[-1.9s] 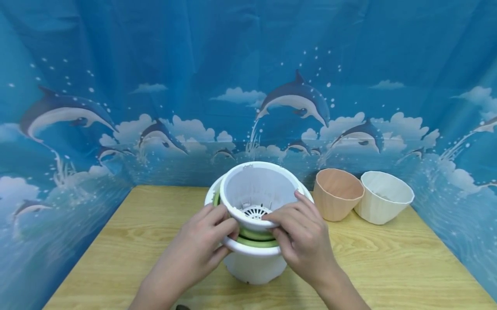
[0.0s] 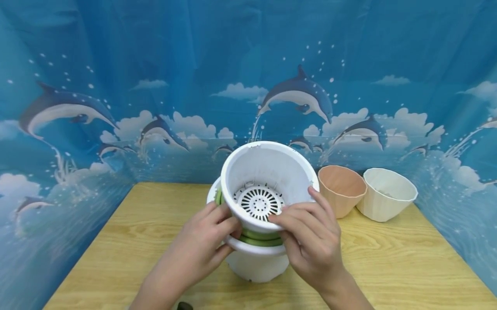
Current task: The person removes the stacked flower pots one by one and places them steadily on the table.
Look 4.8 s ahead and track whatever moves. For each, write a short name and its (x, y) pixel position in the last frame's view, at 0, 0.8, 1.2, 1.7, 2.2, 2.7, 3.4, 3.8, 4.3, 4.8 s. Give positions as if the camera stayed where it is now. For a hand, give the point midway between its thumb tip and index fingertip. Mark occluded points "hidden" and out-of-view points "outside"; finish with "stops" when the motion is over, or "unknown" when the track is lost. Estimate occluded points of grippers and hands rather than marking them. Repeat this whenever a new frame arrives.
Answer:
small white flower pot: (269, 188) (274, 186) (278, 184) (284, 183) (285, 181) (289, 180) (295, 177) (298, 176) (304, 174) (304, 173)
right hand: (276, 220) (279, 224) (282, 224) (292, 225) (294, 223) (300, 222) (309, 219) (312, 219) (319, 218) unknown

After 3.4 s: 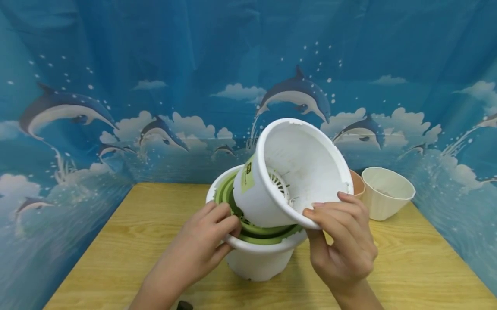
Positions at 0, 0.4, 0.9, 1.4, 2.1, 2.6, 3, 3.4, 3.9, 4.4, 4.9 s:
small white flower pot: (293, 175) (296, 174) (302, 171) (302, 171) (302, 170) (313, 166) (319, 161) (333, 157) (345, 158) (343, 162) (328, 170)
small green flower pot: (250, 226) (250, 226) (250, 226) (250, 226) (250, 226) (253, 208) (255, 206) (255, 206) (253, 207) stops
left hand: (236, 244) (237, 244) (237, 244) (237, 244) (236, 245) (237, 249) (238, 250) (238, 251) (238, 252) (238, 253) (235, 256)

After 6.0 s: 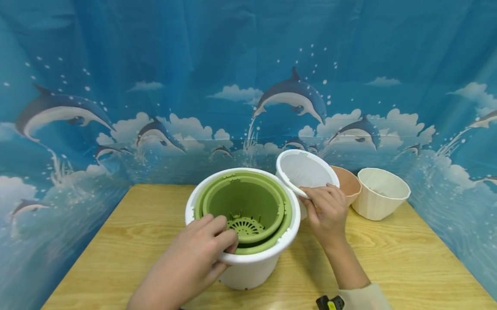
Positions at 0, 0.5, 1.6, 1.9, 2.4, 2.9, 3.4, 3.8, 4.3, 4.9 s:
small white flower pot: (305, 180) (304, 183) (297, 187) (296, 187) (295, 187) (295, 187) (291, 184) stops
right hand: (300, 194) (299, 193) (292, 200) (292, 203) (289, 205) (290, 204) (289, 201) (289, 201) (290, 198) (256, 239)

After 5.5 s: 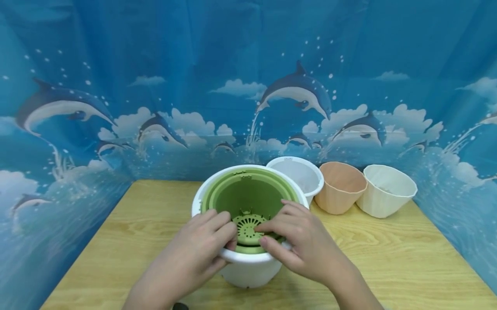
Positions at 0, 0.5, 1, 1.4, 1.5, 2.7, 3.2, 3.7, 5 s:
small green flower pot: (250, 210) (258, 206) (261, 204) (263, 203) (263, 203) (260, 205) (263, 201) (268, 198) (275, 192)
right hand: (257, 236) (260, 236) (263, 227) (263, 224) (261, 225) (264, 224) (267, 220) (273, 215) (285, 217)

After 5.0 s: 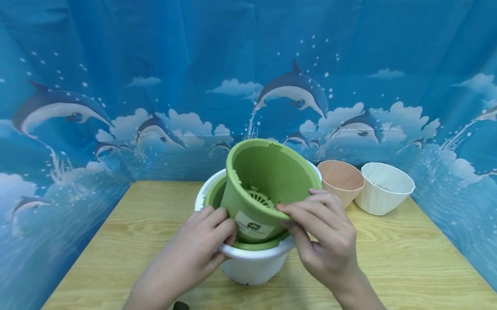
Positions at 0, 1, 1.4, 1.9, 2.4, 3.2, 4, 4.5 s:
small green flower pot: (270, 190) (271, 190) (272, 190) (273, 190) (274, 189) (276, 187) (278, 186) (285, 183)
right hand: (280, 215) (281, 214) (282, 214) (284, 214) (287, 213) (293, 212) (296, 212) (307, 211)

